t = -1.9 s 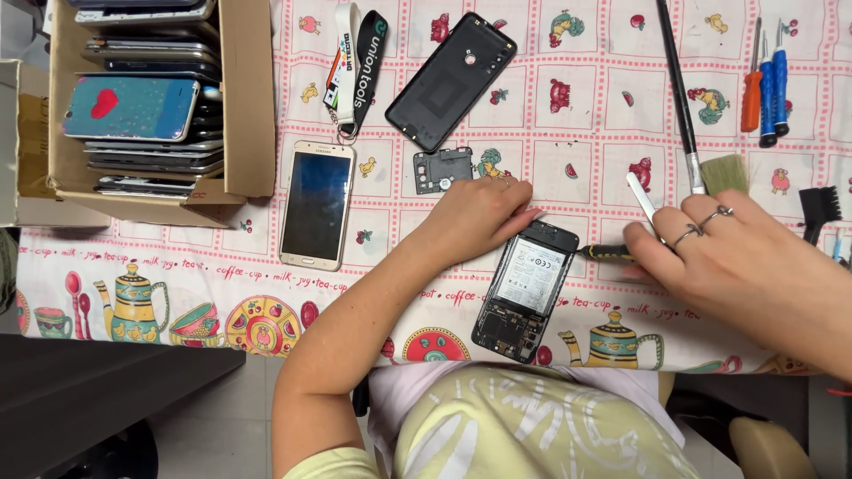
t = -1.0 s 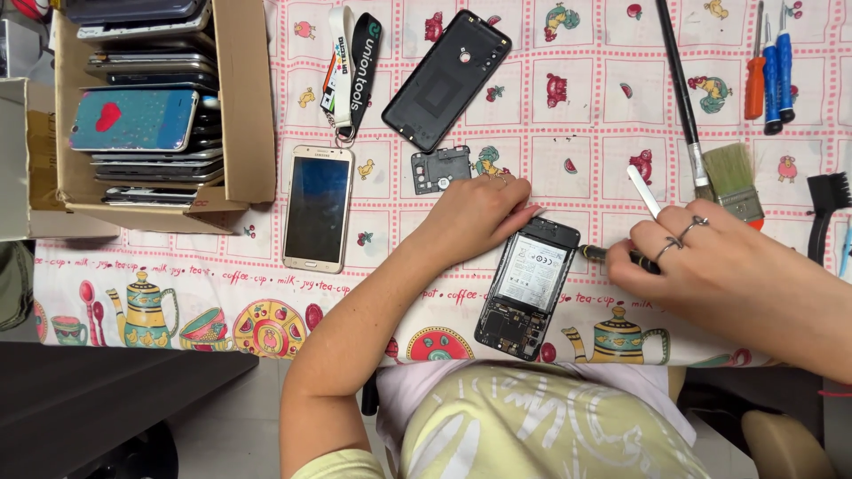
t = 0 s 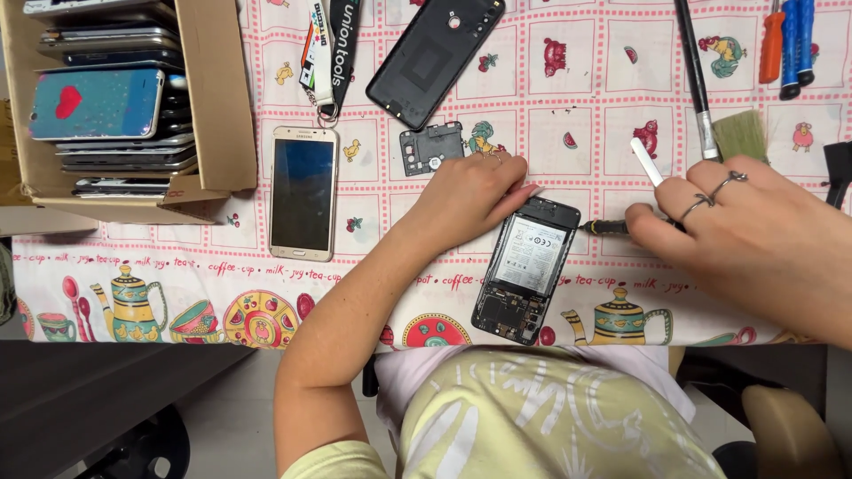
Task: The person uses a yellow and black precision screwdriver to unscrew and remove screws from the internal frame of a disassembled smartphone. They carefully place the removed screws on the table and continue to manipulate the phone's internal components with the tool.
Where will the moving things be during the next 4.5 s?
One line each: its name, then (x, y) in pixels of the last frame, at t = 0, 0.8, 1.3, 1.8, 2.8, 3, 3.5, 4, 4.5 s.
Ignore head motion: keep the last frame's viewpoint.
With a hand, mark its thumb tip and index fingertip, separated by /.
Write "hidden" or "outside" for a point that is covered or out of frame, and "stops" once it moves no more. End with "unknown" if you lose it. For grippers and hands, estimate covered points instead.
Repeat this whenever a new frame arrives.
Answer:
opened black smartphone with exposed battery: (526, 270) (526, 270) (526, 270) (524, 266) (525, 265) (526, 267) (525, 282) (528, 251) (534, 248)
left hand: (532, 188)/(509, 189) (533, 188)/(508, 187) (520, 169)/(508, 182) (514, 248)/(517, 196) (521, 255)/(524, 193) (557, 275)/(521, 189) (551, 264)/(522, 211) (555, 201)/(524, 196) (547, 216)/(524, 204)
right hand: (687, 226)/(653, 214) (694, 227)/(650, 215) (686, 228)/(644, 224) (629, 241)/(666, 219) (634, 249)/(672, 217) (674, 219)/(665, 209) (671, 242)/(647, 225) (680, 243)/(656, 216) (648, 277)/(674, 231)

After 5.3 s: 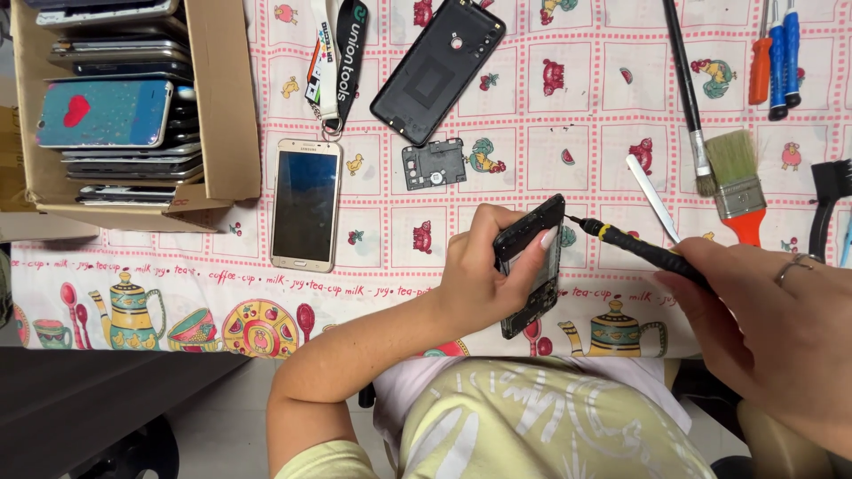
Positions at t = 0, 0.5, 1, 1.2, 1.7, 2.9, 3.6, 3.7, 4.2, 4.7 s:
yellow and black precision screwdriver: (644, 250) (635, 244) (627, 255) (630, 257) (635, 266) (632, 263) (688, 239) (701, 230) (697, 226) (689, 228)
opened black smartphone with exposed battery: (531, 267) (524, 260) (535, 274) (533, 276) (532, 275) (533, 273) (534, 250) (537, 252) (527, 262) (521, 258)
left hand: (541, 241)/(519, 227) (540, 220)/(540, 190) (551, 236)/(554, 198) (548, 242)/(547, 203) (548, 245)/(545, 206) (547, 251)/(546, 212) (544, 228)/(550, 190) (542, 225)/(549, 188) (534, 213)/(533, 163) (540, 207)/(534, 168)
right hand: (669, 282)/(696, 282) (665, 271)/(664, 233) (667, 271)/(649, 241) (648, 285)/(652, 244) (645, 285)/(662, 279) (653, 264)/(627, 307) (681, 259)/(670, 239) (693, 248)/(685, 221) (692, 242)/(683, 220) (684, 243)/(674, 221)

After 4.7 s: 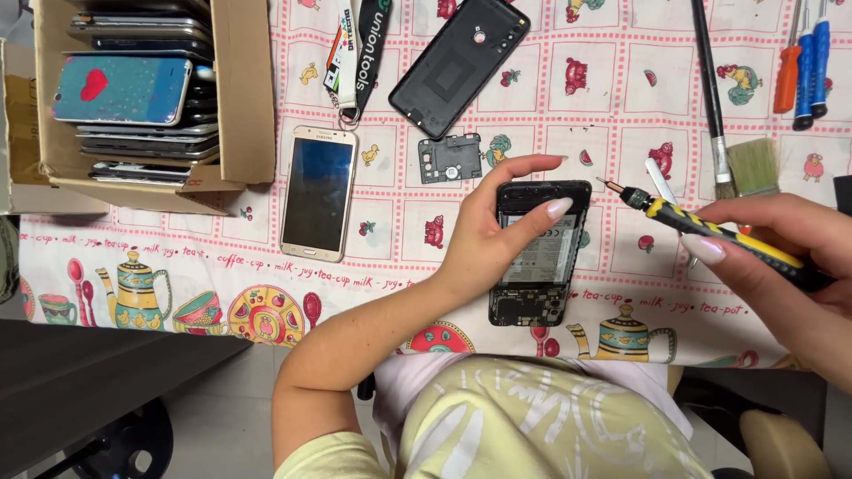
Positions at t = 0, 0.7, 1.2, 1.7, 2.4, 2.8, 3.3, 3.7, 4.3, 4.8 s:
yellow and black precision screwdriver: (710, 233) (713, 236) (712, 229) (711, 236) (705, 236) (701, 235) (668, 217) (624, 207) (607, 227) (587, 240)
opened black smartphone with exposed battery: (537, 254) (570, 264) (567, 262) (566, 257) (553, 244) (555, 252) (563, 270) (614, 260) (646, 279) (649, 279)
left hand: (558, 204)/(554, 164) (568, 228)/(580, 174) (569, 229)/(586, 180) (569, 227)/(585, 185) (558, 206)/(569, 172) (550, 212)/(544, 158) (556, 230)/(569, 219) (567, 257)/(583, 226) (566, 265)/(568, 235) (548, 252)/(545, 265)
right hand: (704, 248)/(694, 226) (708, 250)/(695, 231) (704, 243)/(695, 227) (705, 250)/(696, 231) (704, 249)/(690, 230) (702, 250)/(684, 228) (698, 255)/(642, 235) (603, 285)/(602, 237) (585, 265)/(588, 245) (609, 266)/(585, 264)

